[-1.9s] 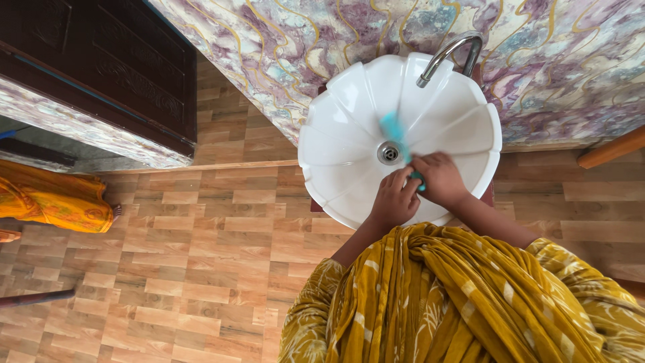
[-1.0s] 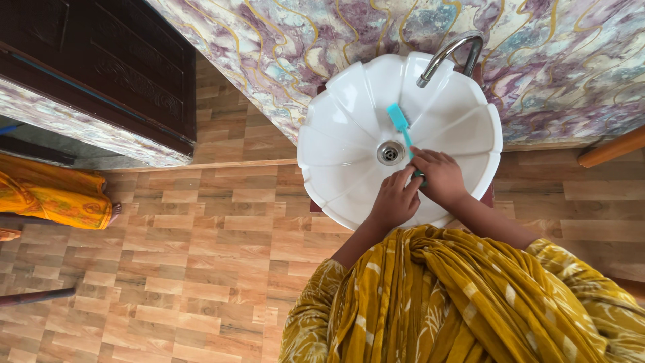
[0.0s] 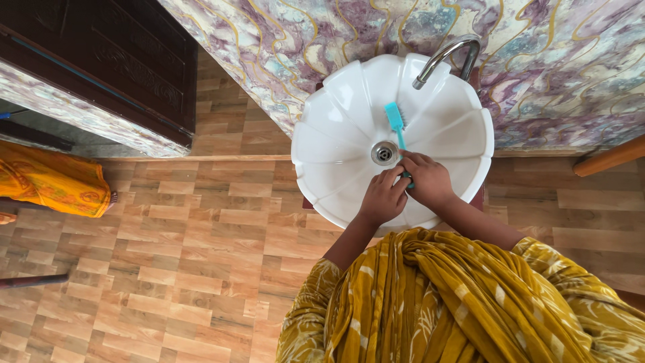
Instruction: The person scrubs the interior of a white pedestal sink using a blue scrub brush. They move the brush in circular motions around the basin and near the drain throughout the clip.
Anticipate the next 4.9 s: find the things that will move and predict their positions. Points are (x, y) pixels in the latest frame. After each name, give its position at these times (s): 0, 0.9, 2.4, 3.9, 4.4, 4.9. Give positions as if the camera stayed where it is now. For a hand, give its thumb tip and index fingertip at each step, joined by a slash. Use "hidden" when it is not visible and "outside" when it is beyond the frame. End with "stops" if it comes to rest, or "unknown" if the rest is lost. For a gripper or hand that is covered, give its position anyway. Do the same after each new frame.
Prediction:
turquoise scrub brush: (401, 140) (405, 140) (394, 167) (376, 168) (364, 177) (361, 193)
left hand: (403, 193)/(408, 181) (403, 197)/(407, 184) (403, 216)/(410, 205) (405, 209)/(398, 198) (403, 210)/(396, 203) (400, 228)/(396, 216)
right hand: (406, 180)/(401, 166) (409, 183)/(404, 167) (410, 206)/(396, 187) (396, 204)/(390, 188) (389, 207)/(381, 193) (393, 223)/(387, 203)

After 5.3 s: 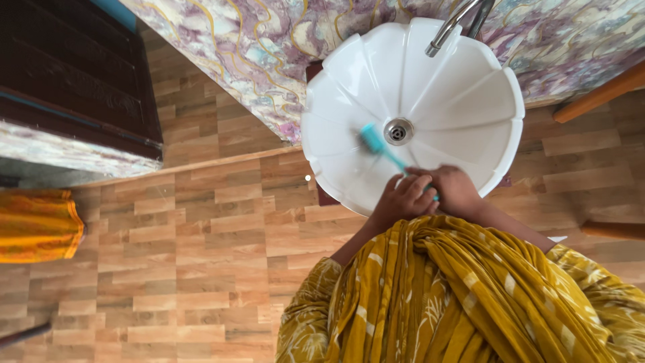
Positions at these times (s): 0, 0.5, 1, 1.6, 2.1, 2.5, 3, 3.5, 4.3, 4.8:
turquoise scrub brush: (397, 162) (413, 136) (415, 127) (405, 157) (418, 109) (405, 125) (411, 112) (412, 110) (404, 125) (401, 131)
left hand: (436, 199)/(429, 189) (456, 178)/(444, 167) (464, 165)/(450, 153) (466, 167)/(454, 150) (448, 168)/(440, 149) (447, 168)/(441, 146) stops
right hand: (423, 193)/(410, 168) (443, 166)/(432, 149) (446, 153)/(424, 139) (453, 158)/(425, 148) (435, 147)/(421, 125) (437, 149)/(415, 130) (436, 145)/(417, 125) (437, 141)/(419, 121) (438, 148)/(419, 130) (434, 148)/(416, 131)

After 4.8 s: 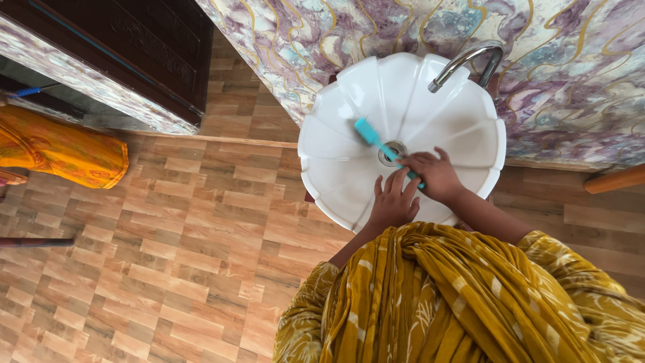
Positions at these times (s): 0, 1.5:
turquoise scrub brush: (388, 152) (406, 148)
right hand: (416, 176)/(402, 156) (413, 180)/(402, 170)

